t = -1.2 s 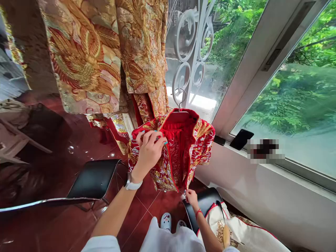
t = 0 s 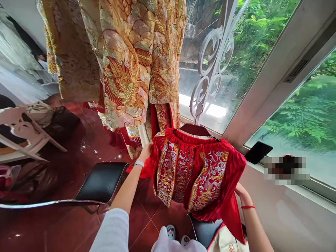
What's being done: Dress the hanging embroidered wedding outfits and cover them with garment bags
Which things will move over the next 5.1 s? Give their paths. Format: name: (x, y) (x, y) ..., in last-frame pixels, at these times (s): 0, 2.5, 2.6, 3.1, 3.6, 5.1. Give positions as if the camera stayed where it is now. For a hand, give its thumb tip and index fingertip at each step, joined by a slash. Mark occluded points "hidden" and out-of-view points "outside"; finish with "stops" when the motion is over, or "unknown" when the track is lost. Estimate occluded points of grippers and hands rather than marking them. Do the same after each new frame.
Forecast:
red embroidered jacket: (228, 196) (264, 249) stops
red embroidered pleated skirt: (189, 169) (186, 164) (186, 164) (192, 163) (190, 165) (191, 173)
right hand: (223, 179)/(225, 178) (194, 158)/(194, 159) (194, 163)/(195, 168) (196, 177)/(188, 173) (197, 154)/(196, 155) (224, 154)/(220, 152)

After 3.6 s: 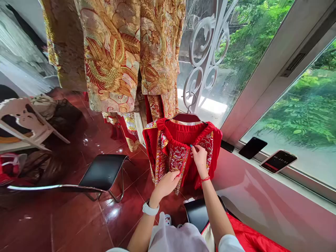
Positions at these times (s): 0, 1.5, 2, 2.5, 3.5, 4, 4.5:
red embroidered pleated skirt: (183, 154) (184, 160) (172, 202) (183, 217) (196, 226) (199, 226) (200, 222)
left hand: (178, 176)/(181, 181) (138, 132)/(144, 126) (141, 211)/(147, 210) (150, 228)/(155, 216) (153, 240)/(154, 218) outside/(159, 219) (158, 233)/(159, 224)
right hand: (192, 146)/(192, 147) (218, 146)/(214, 144) unknown

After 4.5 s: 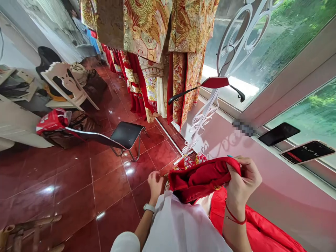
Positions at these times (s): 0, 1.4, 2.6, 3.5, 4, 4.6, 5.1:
red embroidered pleated skirt: (202, 178) (192, 125) (202, 131) (219, 118) (196, 125) (200, 122) (197, 119)
dark red and black hanger: (215, 83) (210, 83) (206, 86) stops
left hand: (165, 181)/(166, 176) (161, 97)/(167, 94) (178, 86)/(181, 89) (178, 93)/(184, 92) (180, 93)/(188, 88) (179, 81)/(184, 75) (185, 86)/(185, 87)
right hand: (227, 160)/(230, 165) (229, 108)/(235, 102) unknown

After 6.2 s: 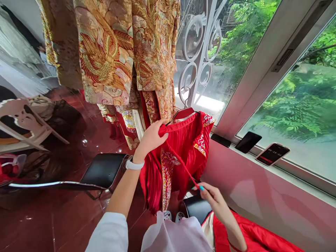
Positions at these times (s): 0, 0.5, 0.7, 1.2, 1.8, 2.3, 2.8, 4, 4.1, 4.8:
red embroidered pleated skirt: (176, 157) (179, 153) stops
left hand: (168, 132)/(170, 122) (167, 119)/(169, 117) (169, 118)/(171, 117) (168, 117)/(170, 115) (169, 169)/(170, 162) (170, 170)/(170, 164) (173, 177)/(173, 171) (173, 182)/(174, 178) (174, 183)/(175, 179) (171, 178)/(172, 174)
right hand: (201, 188)/(194, 192) (213, 219)/(211, 231) unknown

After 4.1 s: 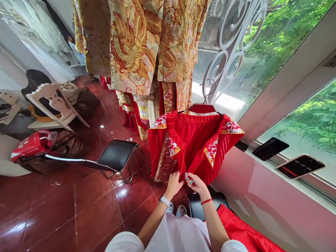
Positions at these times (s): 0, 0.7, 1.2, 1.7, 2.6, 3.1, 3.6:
red embroidered pleated skirt: (191, 147) (192, 148) (192, 152) (192, 150) (190, 148) (189, 155) (188, 151)
left hand: (182, 178)/(182, 174) (179, 172)/(180, 169) (178, 170)/(177, 165) (184, 180)/(185, 177) (180, 216)/(178, 226) (176, 110)/(177, 111) (182, 106)/(181, 108)
right hand: (184, 174)/(187, 178) (190, 150)/(191, 155) (198, 148)/(199, 149) (187, 151)/(187, 154) (194, 123)/(195, 128) unknown

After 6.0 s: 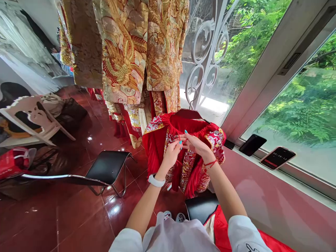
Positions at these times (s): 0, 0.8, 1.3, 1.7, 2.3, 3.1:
left hand: (185, 141)/(183, 148) (184, 143)/(178, 151) (186, 147)/(183, 153) (188, 146)/(180, 155) (182, 136)/(188, 138) (128, 134)/(124, 131)
right hand: (182, 134)/(182, 141) (239, 129)/(239, 132) (188, 145)/(181, 144) (180, 143)/(175, 135) (187, 139)/(184, 143) (208, 140)/(202, 142)

